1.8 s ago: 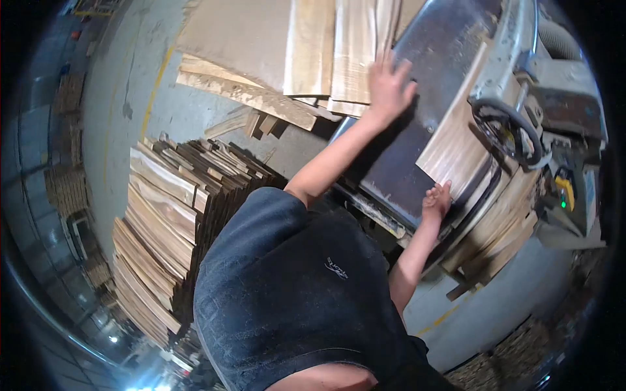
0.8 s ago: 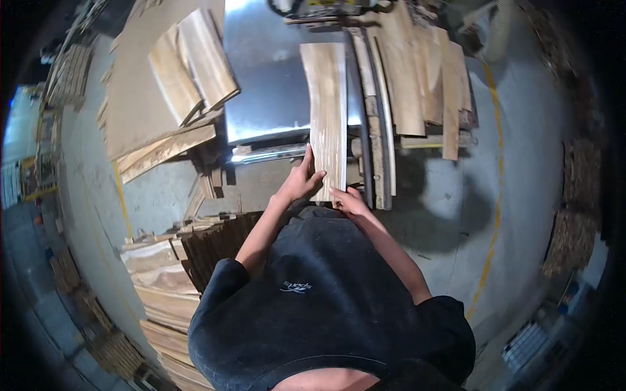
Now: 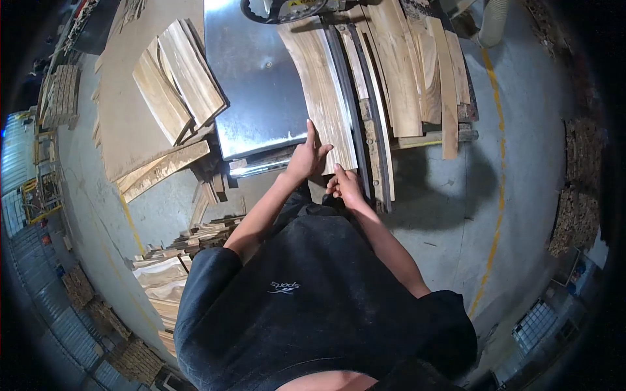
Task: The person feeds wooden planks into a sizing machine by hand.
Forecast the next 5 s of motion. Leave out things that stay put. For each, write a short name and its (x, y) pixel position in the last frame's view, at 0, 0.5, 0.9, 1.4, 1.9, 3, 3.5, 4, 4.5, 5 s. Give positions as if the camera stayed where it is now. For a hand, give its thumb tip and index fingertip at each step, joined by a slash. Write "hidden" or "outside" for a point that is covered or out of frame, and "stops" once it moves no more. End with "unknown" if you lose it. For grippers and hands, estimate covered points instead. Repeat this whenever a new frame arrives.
pale wooden plank with a curved edge: (324, 98) (337, 143) (334, 126) (312, 139) (340, 133) (307, 51) (303, 35) stops
wooden plank with an orange-brown edge: hidden hidden hidden hidden (216, 37) (216, 37) (231, 36) (300, 118) (327, 82) (322, 59)
left hand: (330, 148)/(305, 120) (338, 172)/(318, 149) (350, 152)/(319, 138) (322, 172)/(289, 150) (348, 157)/(316, 139) (274, 36)/(253, 29) (233, 64)/(236, 58) (318, 158)/(305, 141) (339, 89)/(335, 70) (241, 13)/(228, 6)
right hand: (337, 164)/(333, 178) (432, 258)/(428, 253) (477, 349)/(473, 348) (490, 355)/(481, 356) (483, 335)/(475, 332) (327, 74)/(318, 89) (304, 64)/(302, 73) (323, 188)/(318, 187) (337, 130)/(326, 146) (326, 78)/(314, 93)

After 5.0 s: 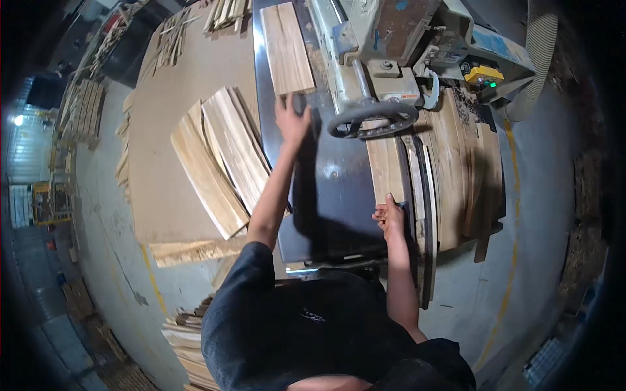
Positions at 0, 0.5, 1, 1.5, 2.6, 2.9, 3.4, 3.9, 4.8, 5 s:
wide pinkish wooden plank: (287, 49) (307, 114) (359, 191) (376, 183) (375, 160) stops
pale wooden plank with a curved edge: (376, 151) (376, 151) (376, 151) (376, 151) (376, 151) (376, 151) (376, 151) (276, 73) (364, 242) (381, 248)
wooden plank with an orange-brown edge: (385, 171) (382, 153) hidden hidden hidden hidden hidden hidden hidden hidden
cream and tan streaked wooden plank: (238, 147) (238, 147) (238, 147) (238, 147) (283, 186) (358, 238) (389, 205) (385, 181) (386, 163) hidden
left hand: (307, 106)/(292, 92) (345, 211)/(332, 188) (371, 256)/(362, 242) (378, 195)/(370, 179) (287, 223)/(266, 205) (362, 277)/(343, 254) (388, 225)/(364, 199) (285, 122)/(272, 115) (359, 271)/(341, 261) (384, 274)/(373, 258)
right hand: (388, 194)/(376, 207) (354, 168)/(357, 164) (371, 283)/(377, 267) (380, 259)/(391, 240) (382, 222)/(383, 207) (375, 292)/(370, 289) (396, 253)/(380, 260) (392, 212)/(382, 224) (367, 295)/(366, 286) (373, 300)/(374, 292)

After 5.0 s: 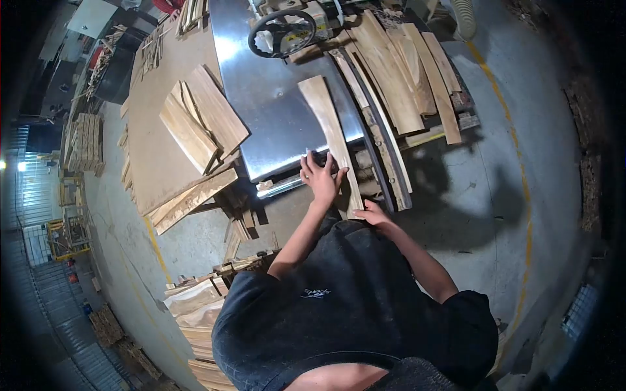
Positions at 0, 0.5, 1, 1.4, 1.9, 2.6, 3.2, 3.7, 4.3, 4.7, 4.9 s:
wide pinkish wooden plank: (297, 63) (297, 63) (297, 63) (297, 63) (297, 63) (297, 63) (222, 30) (258, 97) (324, 128) (323, 105) (318, 94)
pale wooden plank with a curved edge: (334, 142) (339, 106) (326, 81) (318, 70) hidden hidden hidden hidden hidden hidden hidden
pinkish-brown wooden plank: (218, 109) (218, 109) (218, 109) (224, 109) (300, 140) (328, 99) (317, 80) (303, 65) hidden hidden hidden
left hand: (346, 170)/(330, 154) (344, 111)/(327, 100) (278, 83)/(270, 75) (243, 110)/(221, 109) (308, 168)/(290, 155) (322, 111)/(306, 99) (238, 61)/(227, 62) (299, 153)/(279, 127) (340, 143)/(324, 129) (338, 118)/(323, 106) (327, 96)/(315, 85)
right hand: (352, 212)/(352, 205) (356, 160)/(350, 174) (338, 109)/(332, 121) (316, 106)/(318, 105) (346, 181)/(347, 185) (349, 143)/(341, 151) (334, 106)/(327, 113) (309, 128)/(308, 137) (360, 187)/(356, 191) (356, 164)/(349, 177) (347, 140)/(342, 152)

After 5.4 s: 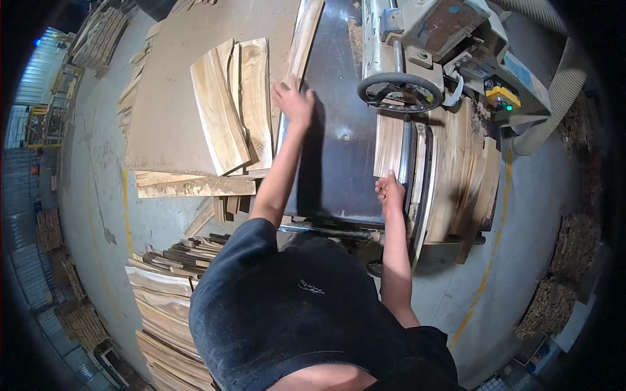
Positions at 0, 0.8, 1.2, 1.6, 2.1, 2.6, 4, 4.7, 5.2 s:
cream and tan streaked wooden plank: (304, 41) (352, 180) (360, 200) (395, 186) (401, 161) (399, 141) hidden hidden hidden
pinkish-brown wooden plank: (395, 135) (395, 135) (395, 135) (395, 135) (395, 135) (395, 135) (395, 135) (395, 135) (314, 30)
yellowish wooden plank with a white edge: (219, 111) (219, 111) (219, 111) (219, 111) (219, 111) (219, 111) (367, 195) (386, 157) (389, 147)
left hand: (305, 85)/(295, 81) (345, 236)/(336, 214) (355, 245)/(343, 214) (388, 227)/(379, 193) (398, 178)/(385, 146) (281, 115)/(265, 110) (380, 235)/(368, 200) (337, 86)/(328, 71) (330, 81)/(329, 74)
right hand: (391, 171)/(380, 179) (409, 244)/(429, 239) (411, 258)/(414, 251) (371, 254)/(358, 259) (389, 212)/(373, 225) (380, 211)/(374, 227) (374, 255)/(360, 253) (395, 201)/(384, 214) (397, 172)/(387, 182)

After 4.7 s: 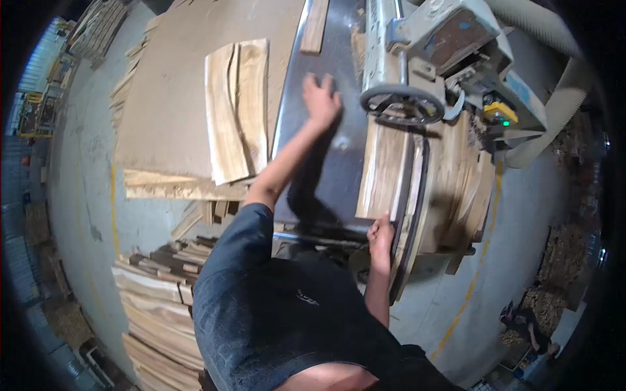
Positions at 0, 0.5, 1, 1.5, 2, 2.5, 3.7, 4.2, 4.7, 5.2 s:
wide pinkish wooden plank: hidden hidden (334, 48) (334, 48) (334, 48) (326, 78) (398, 209) (395, 181) (400, 162) (409, 155)
pinkish-brown wooden plank: (314, 25) (320, 34) (355, 202) (405, 218) (399, 180) (397, 160) hidden hidden hidden hidden
yellowish wooden plank with a white edge: (384, 168) (387, 158) (396, 150) stops
wavy tan wooden plank with a white edge: (223, 115) (223, 115) (223, 115) (223, 115) (223, 115) (223, 115) (223, 115) (223, 115) (227, 121) (330, 222)
left hand: (337, 93)/(329, 77) (330, 88)/(330, 80) (342, 219)/(333, 207) (388, 226)/(383, 207) (370, 127)/(366, 115) (315, 114)/(323, 107) (396, 208)/(392, 188) (321, 142)/(315, 125) (247, 163)/(227, 148) (328, 261)/(316, 231)
right hand: (389, 212)/(378, 225) (393, 183)/(382, 193) (352, 238)/(361, 220) (365, 263)/(376, 250) (377, 223)/(379, 205) (384, 183)/(395, 158) (375, 253)/(360, 258) (386, 212)/(372, 218) (391, 176)/(378, 181) (343, 272)/(339, 263)

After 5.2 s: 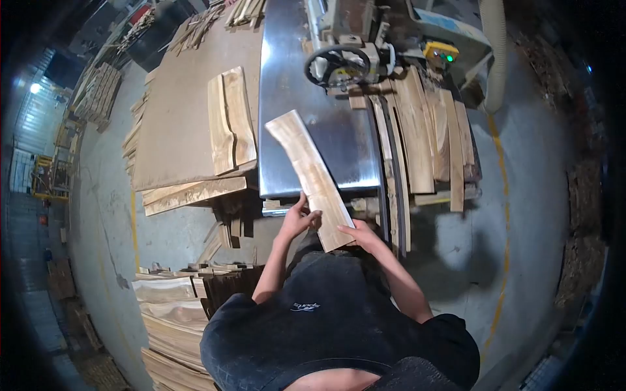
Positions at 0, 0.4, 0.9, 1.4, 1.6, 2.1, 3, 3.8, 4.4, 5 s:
yellowish wooden plank with a white edge: hidden outside outside (264, 40) (271, 41) (312, 127) (384, 165) (352, 118) (353, 99) hidden
wavy tan wooden plank with a white edge: (313, 179) (363, 165) (360, 139) (350, 119) (351, 113) (353, 101) hidden hidden hidden hidden
knotty yellowish wooden plank: (220, 127) (220, 127) (220, 127) (220, 127) (220, 127) (220, 127) (220, 127) (220, 127) (243, 133) (356, 167)
left hand: (319, 214)/(304, 192) (363, 191)/(344, 168) (351, 145)/(338, 128) (287, 81)/(279, 71) (295, 95)/(289, 84) (316, 177)/(310, 170) (373, 182)/(367, 167) (324, 106)/(311, 91) (249, 157)/(226, 143) (345, 204)/(339, 183)
right hand: (340, 227)/(337, 224) (368, 223)/(361, 225) (364, 178)/(350, 187) (362, 144)/(351, 154) (357, 131)/(348, 140) (332, 189)/(334, 182) (371, 222)/(358, 222) (364, 140)/(354, 155) (319, 146)/(315, 157) (360, 228)/(352, 230)

